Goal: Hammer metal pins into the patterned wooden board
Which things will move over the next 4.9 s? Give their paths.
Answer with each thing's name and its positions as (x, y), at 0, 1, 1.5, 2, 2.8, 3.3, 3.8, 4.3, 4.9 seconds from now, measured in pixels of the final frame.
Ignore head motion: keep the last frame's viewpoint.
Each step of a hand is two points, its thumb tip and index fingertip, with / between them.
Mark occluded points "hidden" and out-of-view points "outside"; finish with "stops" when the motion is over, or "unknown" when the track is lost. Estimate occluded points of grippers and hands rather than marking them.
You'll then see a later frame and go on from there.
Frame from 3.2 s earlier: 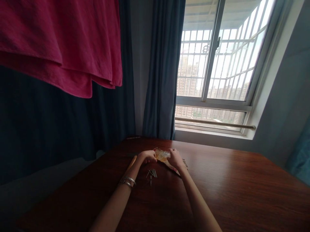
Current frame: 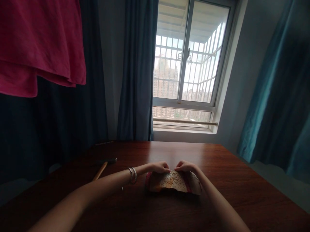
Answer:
left hand: (170, 172)/(167, 175) (167, 172)/(169, 172) (164, 173)/(164, 173) (138, 159)/(138, 162) (121, 178)/(119, 179) (117, 177)/(120, 176) (125, 170)/(123, 176) (129, 169)/(131, 171) (164, 171)/(162, 171)
right hand: (176, 171)/(176, 170) (176, 176)/(176, 171) (177, 175)/(179, 171) (181, 169)/(179, 167) (184, 171)/(181, 167) (184, 172)/(181, 168) (184, 172)/(181, 170) (184, 172)/(180, 170) (181, 173)/(177, 171)

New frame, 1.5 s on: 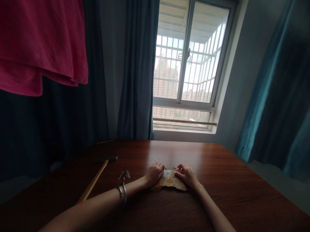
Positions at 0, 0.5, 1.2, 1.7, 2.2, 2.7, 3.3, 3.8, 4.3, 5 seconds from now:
left hand: (164, 170)/(164, 171) (138, 157)/(138, 160) (122, 175)/(120, 176) (119, 174)/(121, 174) (126, 167)/(124, 173) (130, 167)/(132, 169) (164, 169)/(162, 169) (164, 169)/(163, 169) (164, 169)/(163, 170) (161, 169)/(162, 173)
right hand: (176, 173)/(178, 169) (180, 167)/(179, 165) (184, 169)/(180, 165) (184, 170)/(180, 166) (183, 170)/(180, 168) (183, 170)/(180, 169) (180, 171)/(176, 169) (179, 171)/(176, 169) (179, 171)/(176, 170) (145, 177)/(141, 171)

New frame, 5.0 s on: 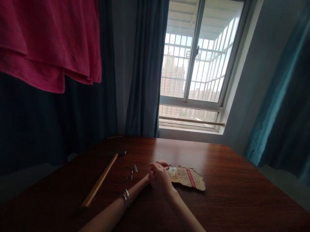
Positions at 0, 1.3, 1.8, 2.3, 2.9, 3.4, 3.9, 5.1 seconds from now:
hammer with wooden handle: (106, 171) hidden (138, 167) (172, 183) (182, 187) (179, 184) (174, 185) (173, 184)

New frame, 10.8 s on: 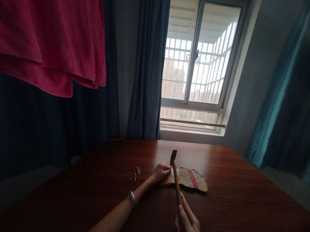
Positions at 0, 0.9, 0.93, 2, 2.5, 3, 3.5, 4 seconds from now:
hammer with wooden handle: (177, 184) (176, 185) (176, 185) (190, 185) (227, 195) (220, 188) (219, 187) (218, 187)
right hand: (180, 202)/(178, 192) (179, 202)/(177, 191) (179, 202)/(177, 192) (191, 204)/(195, 193) (233, 212)/(233, 203) (227, 206)/(227, 197) (225, 202)/(225, 196) (223, 203)/(223, 199)

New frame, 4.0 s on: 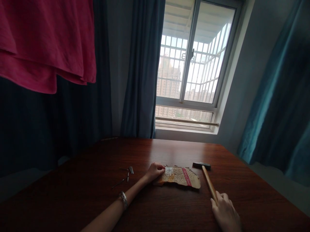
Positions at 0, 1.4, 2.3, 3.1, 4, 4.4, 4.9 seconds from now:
left hand: (164, 169)/(166, 170) (128, 167)/(126, 168) (127, 168)/(126, 166) (173, 171)/(172, 173) (158, 165)/(160, 158) (159, 168)/(161, 162) (159, 168)/(161, 162)
right hand: (215, 200)/(215, 195) (171, 180)/(172, 170) (171, 181)/(172, 169) (172, 172)/(170, 172) (174, 166)/(173, 168) (168, 163)/(167, 164) (169, 166)/(166, 166)

